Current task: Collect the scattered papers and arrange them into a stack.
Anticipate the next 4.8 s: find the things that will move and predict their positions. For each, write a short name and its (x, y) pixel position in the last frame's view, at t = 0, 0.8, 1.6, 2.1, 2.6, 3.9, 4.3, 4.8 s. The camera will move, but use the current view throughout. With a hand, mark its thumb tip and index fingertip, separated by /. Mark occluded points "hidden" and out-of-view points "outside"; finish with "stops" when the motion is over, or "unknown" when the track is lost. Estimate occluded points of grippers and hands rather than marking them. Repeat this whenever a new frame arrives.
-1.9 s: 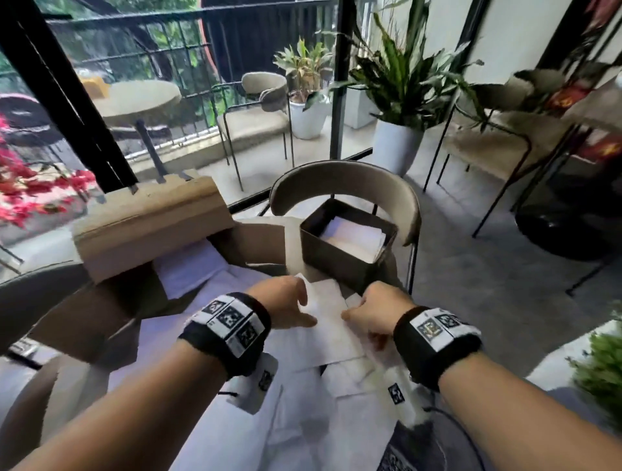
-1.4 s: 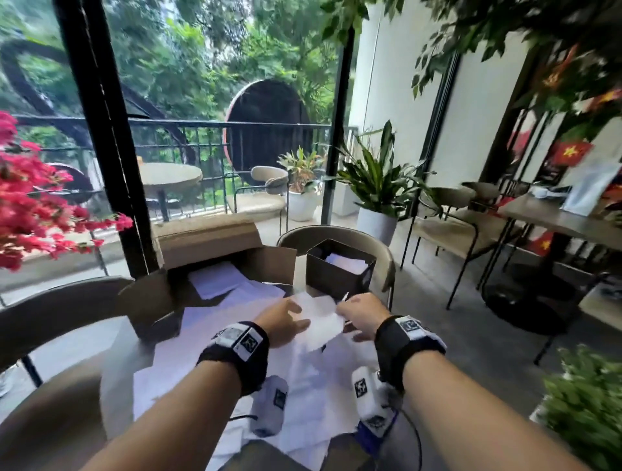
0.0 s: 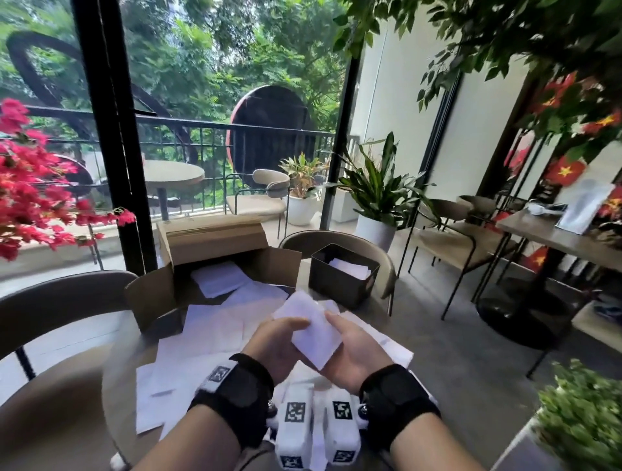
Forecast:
stack of white paper napkins: (311, 328) (334, 343) (335, 345) (335, 335) (338, 317) (338, 320) (324, 330) (330, 334)
white paper napkin: (214, 325) (214, 325) (217, 324) (251, 302) (309, 335) hidden hidden hidden
left hand: (308, 325)/(311, 321) (274, 317)/(270, 318) (207, 307)/(204, 305) (245, 284)/(240, 289) (319, 311)/(317, 308) (319, 276)/(313, 287) (315, 298)/(303, 315) (298, 297)/(303, 313)
right hand: (319, 310)/(291, 329) (341, 319)/(318, 329) (346, 322)/(327, 331) (340, 312)/(328, 320) (325, 292)/(314, 304) (344, 307)/(331, 304) (330, 321)/(315, 318) (335, 322)/(320, 322)

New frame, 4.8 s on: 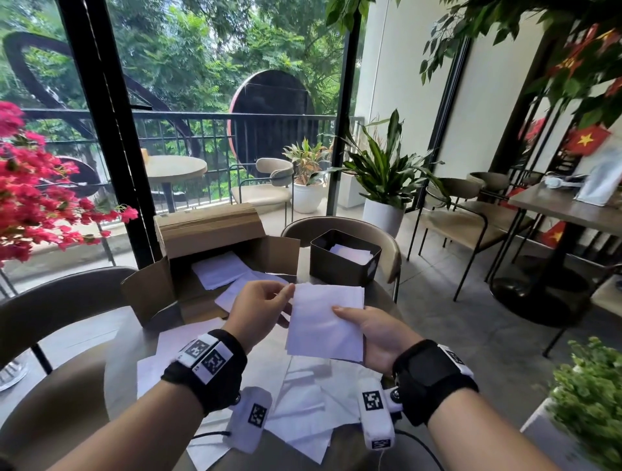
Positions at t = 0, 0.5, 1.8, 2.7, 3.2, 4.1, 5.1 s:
stack of white paper napkins: (327, 321) (318, 329) (356, 344) (337, 337) (343, 342) (346, 345) (344, 350)
white paper napkin: (269, 367) (269, 367) (258, 376) (323, 333) (342, 339) hidden hidden
left hand: (293, 285)/(299, 301) (300, 286)/(296, 293) (274, 350)/(278, 336) (340, 300)/(335, 305) (359, 307)/(346, 309) (197, 335)/(198, 315) (210, 320)/(201, 329)
right hand: (331, 310)/(317, 310) (325, 323)/(317, 322) (360, 337)/(355, 334) (343, 304)/(319, 312) (356, 301)/(331, 308) (347, 331)/(335, 324) (348, 338)/(334, 336)

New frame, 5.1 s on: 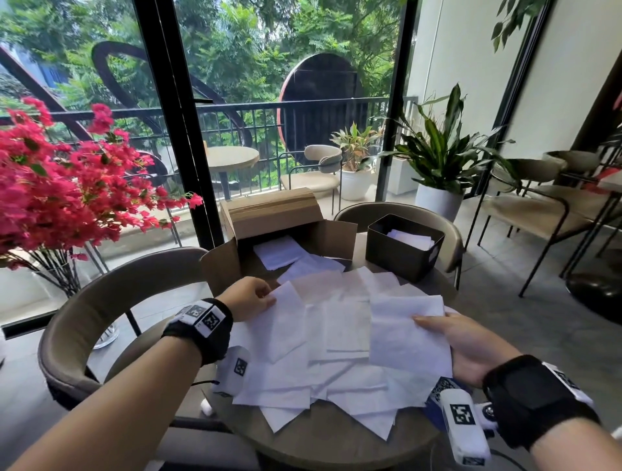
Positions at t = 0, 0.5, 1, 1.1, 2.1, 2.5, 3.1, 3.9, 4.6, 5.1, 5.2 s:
stack of white paper napkins: (409, 334) (399, 337) (389, 328) (394, 327) (398, 319) (401, 319) (403, 325) (416, 340) (411, 339) (389, 337) (385, 336)
white paper napkin: (277, 320) (287, 270) (366, 288) (371, 285) hidden hidden hidden hidden hidden hidden hidden
white paper napkin: hidden hidden hidden hidden hidden hidden (332, 331) (332, 331) (326, 316) (315, 256) (346, 268)
left hand: (274, 297)/(267, 305) (273, 259)/(280, 252) (356, 295)/(361, 281) (362, 299)/(365, 286) (388, 298)/(380, 281) (383, 293)/(373, 308) (352, 289)/(345, 288) (317, 317)/(310, 309) (312, 299)/(307, 302) (290, 256)/(312, 253) (317, 266)/(340, 266)
right hand: (413, 323)/(398, 320) (405, 319)/(387, 323) (404, 304)/(372, 307) (410, 305)/(379, 307) (409, 304)/(379, 304) (405, 309)/(380, 309) (409, 317)/(388, 312) (423, 328)/(404, 323) (420, 328)/(401, 321) (400, 326)/(379, 326) (401, 319)/(374, 321)

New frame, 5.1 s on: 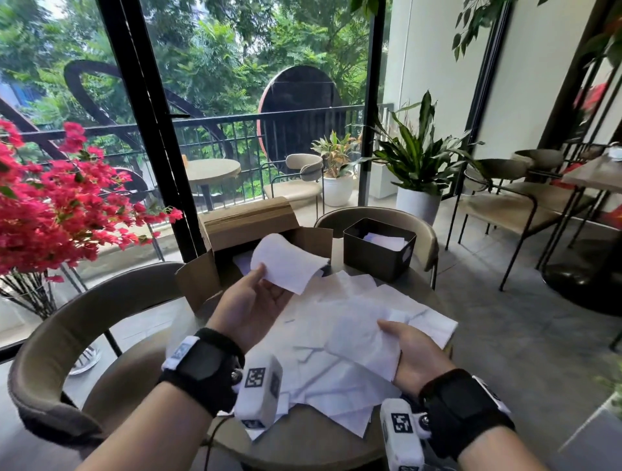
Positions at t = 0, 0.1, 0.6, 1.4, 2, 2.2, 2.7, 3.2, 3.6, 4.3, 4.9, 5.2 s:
stack of white paper napkins: (364, 337) (360, 336) (375, 334) (375, 335) (397, 335) (399, 340) (398, 339) (397, 332) (385, 332) (378, 337) (378, 330) (372, 323)
white paper napkin: (287, 263) (317, 273) (367, 324) hidden hidden hidden hidden hidden hidden hidden hidden hidden
white paper napkin: hidden hidden hidden hidden (329, 327) (329, 327) (327, 326) (318, 295) (377, 326) (378, 337) hidden hidden
left hand: (263, 265)/(286, 261) (290, 273)/(313, 271) (346, 314)/(345, 305) (359, 313)/(348, 315) (325, 315)/(305, 298) (324, 324)/(308, 305) (318, 310)/(308, 304) (318, 271)/(331, 271) (364, 291)/(347, 303) (364, 301)/(353, 315) (374, 314)/(369, 314) (365, 321)/(366, 313)
right hand: (375, 325)/(355, 327) (375, 319)/(350, 323) (392, 304)/(356, 313) (383, 319)/(363, 321) (403, 322)/(391, 318) (405, 327)/(393, 322) (406, 324)/(394, 319) (410, 318)/(392, 318) (406, 297)/(366, 301) (388, 321)/(367, 325) (383, 316)/(375, 313) (372, 330)/(365, 318)

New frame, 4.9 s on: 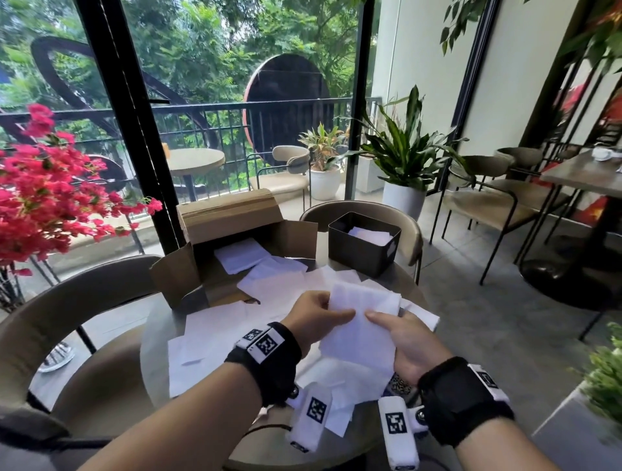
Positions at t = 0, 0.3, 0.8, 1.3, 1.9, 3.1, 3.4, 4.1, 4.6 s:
stack of white paper napkins: (360, 325) (354, 318) (345, 323) (346, 325) (368, 327) (356, 332) (353, 343) (350, 331) (362, 326)
white paper napkin: (216, 328) (216, 328) (216, 328) (216, 328) (216, 328) (256, 295) (320, 308) (361, 328) (383, 315)
left hand: (356, 310)/(352, 309) (347, 317)/(348, 308) (336, 313)/(339, 315) (325, 293)/(305, 319) (253, 336)/(246, 313) (264, 273)/(278, 271) (308, 288)/(320, 283) (322, 283)/(323, 304) (346, 271)/(353, 285)
right hand: (366, 312)/(357, 308) (354, 325)/(347, 313) (346, 325)/(339, 319) (350, 317)/(327, 318) (374, 319)/(357, 314) (362, 324)/(344, 325) (366, 302)/(328, 309) (369, 300)/(340, 308) (414, 291)/(356, 294)

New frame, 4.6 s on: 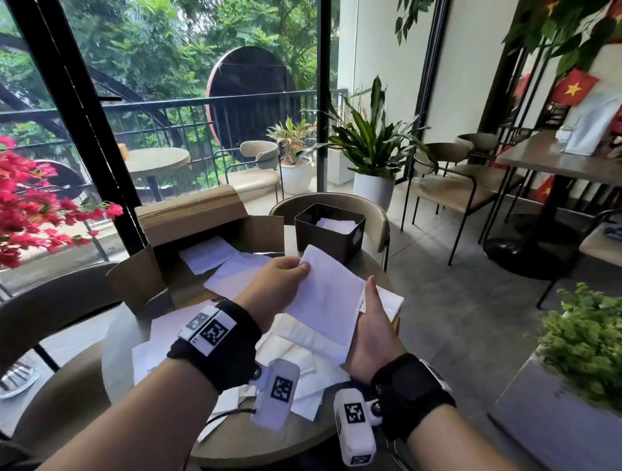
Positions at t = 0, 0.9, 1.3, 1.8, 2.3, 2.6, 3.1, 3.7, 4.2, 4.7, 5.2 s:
stack of white paper napkins: (328, 313) (323, 317) (322, 318) (353, 312) (350, 318) (356, 317) (348, 313) (343, 310) (317, 301) (314, 316) (314, 313)
white paper napkin: (326, 296) (324, 315) hidden hidden hidden hidden hidden hidden hidden hidden hidden
white paper napkin: hidden hidden (253, 282) (253, 282) (253, 282) (253, 282) (253, 282) (250, 274) (245, 253) (301, 302) (313, 310)
left hand: (308, 261)/(317, 274) (311, 275)/(306, 294) (315, 289)/(299, 287) (265, 346)/(258, 311) (240, 286)/(233, 275) (258, 273)/(251, 259) (267, 281)/(258, 273) (255, 262)/(237, 270) (236, 244)/(255, 245) (299, 275)/(303, 281) (304, 279)/(304, 286)
right hand: (374, 274)/(320, 282) (337, 290)/(305, 299) (326, 308)/(305, 307) (359, 305)/(342, 303) (357, 309)/(342, 305) (361, 308)/(347, 304) (352, 304)/(339, 301) (348, 300)/(337, 297) (328, 289)/(311, 291) (341, 270)/(292, 292) (341, 277)/(296, 291)

